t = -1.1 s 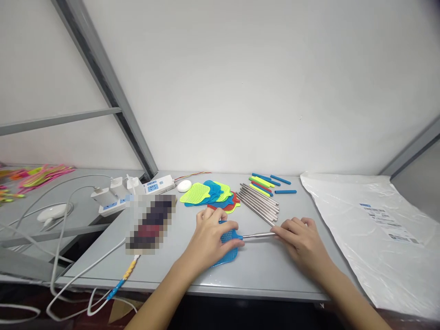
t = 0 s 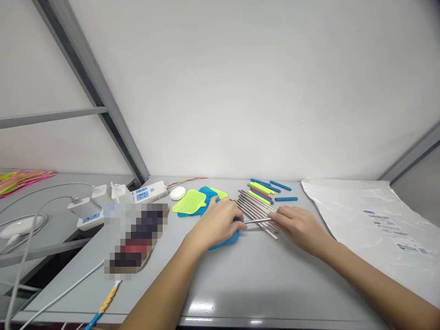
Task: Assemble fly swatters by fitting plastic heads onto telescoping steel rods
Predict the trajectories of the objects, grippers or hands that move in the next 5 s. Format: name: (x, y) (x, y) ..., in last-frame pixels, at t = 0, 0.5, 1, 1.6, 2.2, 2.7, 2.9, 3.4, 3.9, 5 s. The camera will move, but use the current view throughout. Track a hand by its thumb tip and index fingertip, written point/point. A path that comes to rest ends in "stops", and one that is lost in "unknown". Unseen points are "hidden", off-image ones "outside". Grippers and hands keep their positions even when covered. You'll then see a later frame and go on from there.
blue mesh swatter head: (224, 238) hidden hidden (228, 243) (240, 239) stops
telescoping steel rod: (265, 220) (266, 220) (266, 219) (280, 222) (295, 218) (276, 215) (269, 213) (254, 205) (248, 202) (253, 208)
blue handle grip: (286, 199) (286, 199) (286, 199) (286, 199) (286, 199) (286, 199) (286, 199) (284, 197) (282, 197) (273, 209)
left hand: (245, 226)/(242, 228) (253, 219)/(246, 226) (254, 218)/(247, 221) (254, 228)/(247, 239) (252, 231)/(244, 242) (257, 213)/(252, 222) (252, 207)/(248, 218) (239, 208)/(236, 217) (234, 206)/(231, 215) (244, 210)/(242, 217)
right hand: (276, 221)/(271, 219) (276, 221)/(272, 220) (274, 220)/(273, 220) (261, 232)/(264, 238) (277, 224)/(282, 229) (263, 222)/(272, 222) (268, 215)/(276, 219) (284, 197)/(282, 189) (286, 196)/(282, 196) (277, 206)/(272, 207)

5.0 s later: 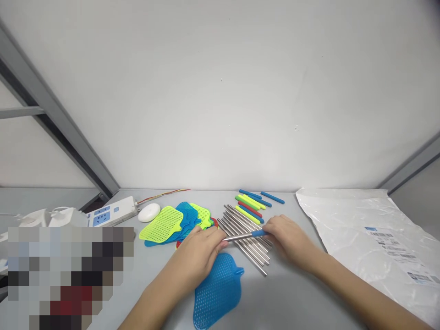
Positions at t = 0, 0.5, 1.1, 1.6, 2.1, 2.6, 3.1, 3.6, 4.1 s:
telescoping steel rod: (238, 237) (240, 238) (234, 231) (218, 224) (220, 235) (224, 243) (224, 241) (237, 267) (232, 275)
blue handle grip: (264, 233) (264, 235) (259, 236) (241, 249) (237, 258) (238, 260) (238, 258) (271, 274) (266, 284)
left hand: (226, 243)/(225, 249) (227, 241)/(223, 252) (224, 221)/(225, 221) (193, 196)/(197, 204) (194, 201)/(197, 215) (199, 206)/(204, 223) (203, 207)/(207, 224) (216, 265)/(220, 272) (208, 313)/(214, 272)
right hand: (268, 233)/(262, 234) (269, 234)/(264, 239) (260, 238)/(255, 237) (251, 237)/(235, 266) (236, 258)/(243, 282) (234, 265)/(249, 284) (236, 263)/(247, 283) (269, 283)/(265, 286) (271, 302)/(260, 287)

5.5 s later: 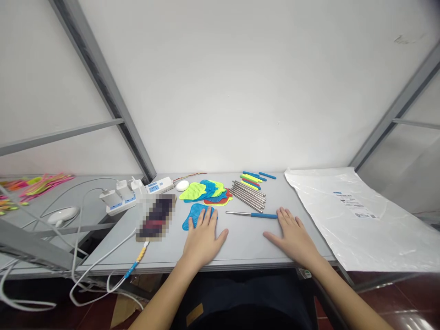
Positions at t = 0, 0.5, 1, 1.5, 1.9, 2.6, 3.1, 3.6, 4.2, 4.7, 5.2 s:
blue mesh swatter head: (198, 216) (198, 216) (206, 217) (207, 220) (208, 220) (215, 221) (209, 220) (216, 222) (219, 230) stops
telescoping steel rod: (239, 214) (239, 214) (237, 214) (236, 216) (239, 221) (247, 221) (246, 223) (248, 217) (247, 220) stops
blue handle grip: (264, 215) (264, 215) (267, 216) (269, 217) (277, 221) (285, 226) (284, 222) (287, 225) (284, 221) stops

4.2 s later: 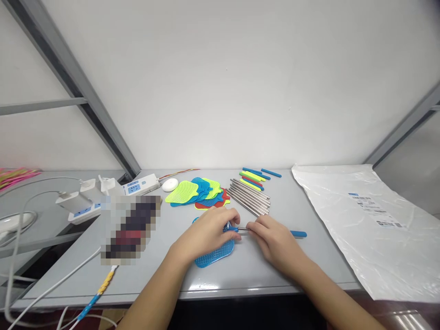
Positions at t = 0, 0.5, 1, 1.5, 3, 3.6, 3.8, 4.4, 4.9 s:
blue mesh swatter head: (213, 244) (211, 244) (210, 246) (210, 247) (211, 231) (213, 233) (213, 230) (214, 216) (210, 213)
left hand: (240, 237)/(238, 228) (238, 239)/(241, 226) (238, 240)/(241, 227) (239, 245)/(242, 230) (210, 220)/(209, 212) (216, 228)/(214, 205) (219, 228)/(216, 206) (200, 221)/(203, 224) (228, 213)/(233, 208)
right hand: (254, 231)/(247, 231) (254, 233)/(247, 233) (253, 233)/(246, 234) (251, 236)/(247, 238) (255, 233)/(263, 237) (257, 235)/(263, 238) (256, 234)/(263, 238) (259, 229)/(265, 234) (256, 230)/(261, 234)

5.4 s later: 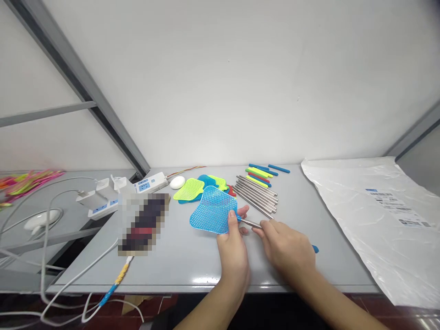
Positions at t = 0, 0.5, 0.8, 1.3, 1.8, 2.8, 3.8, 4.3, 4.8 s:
blue mesh swatter head: (214, 211) (214, 210) (220, 209) (218, 200) (193, 196) (206, 187) (219, 174) (223, 201) (208, 222)
telescoping steel rod: (253, 225) (254, 224) (257, 228) (253, 225) (230, 215) (240, 205) (245, 195) (259, 227) (249, 240)
blue handle grip: (302, 243) (302, 244) (290, 239) (272, 233) (256, 228) (265, 217) (266, 215) (289, 249) (283, 257)
bunch of colored handle grips: (260, 174) (260, 174) (260, 174) (260, 174) (260, 174) (258, 173) (257, 181) (263, 193) (257, 202)
left hand: (232, 214)/(241, 209) (233, 214)/(244, 210) (242, 217)/(254, 214) (242, 222)/(249, 214) (227, 208)/(233, 204) (243, 195)/(237, 192) (253, 189)/(244, 185) (264, 217)/(255, 207) (252, 225)/(246, 220)
right hand: (259, 229)/(267, 236) (259, 228)/(267, 239) (261, 229)/(268, 249) (257, 233)/(261, 248) (258, 235)/(256, 236) (266, 164)/(263, 162) (261, 175)/(255, 174) (266, 186)/(258, 185) (265, 192)/(253, 185)

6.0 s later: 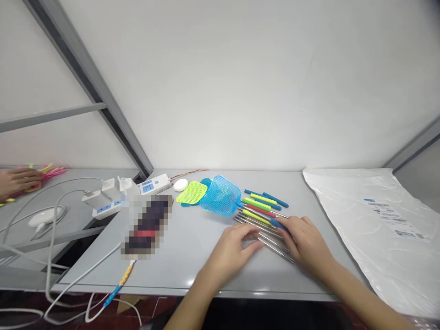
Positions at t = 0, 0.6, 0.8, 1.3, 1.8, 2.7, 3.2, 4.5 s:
blue mesh swatter head: (221, 196) (227, 197) (223, 189) (227, 184) (215, 184) (210, 178) (211, 179) (210, 182)
telescoping steel rod: (256, 214) (267, 206) (259, 192) (259, 191) (254, 190) (245, 188) (244, 189) (256, 194)
blue handle grip: (281, 226) (294, 213) (283, 195) (282, 195) (281, 192) (271, 192) (270, 193) (286, 197)
left hand: (267, 246)/(266, 238) (259, 229)/(259, 231) (262, 227)/(264, 232) (265, 210)/(259, 205) (237, 191)/(239, 194) (226, 186)/(229, 190) (229, 188)/(229, 191) (234, 191)/(232, 193)
right hand: (282, 231)/(275, 223) (293, 215)/(287, 210) (282, 196)/(279, 196) (279, 197)/(277, 195) (282, 194)/(284, 191) (283, 194)/(284, 204) (283, 193)/(287, 203) (279, 199)/(289, 204)

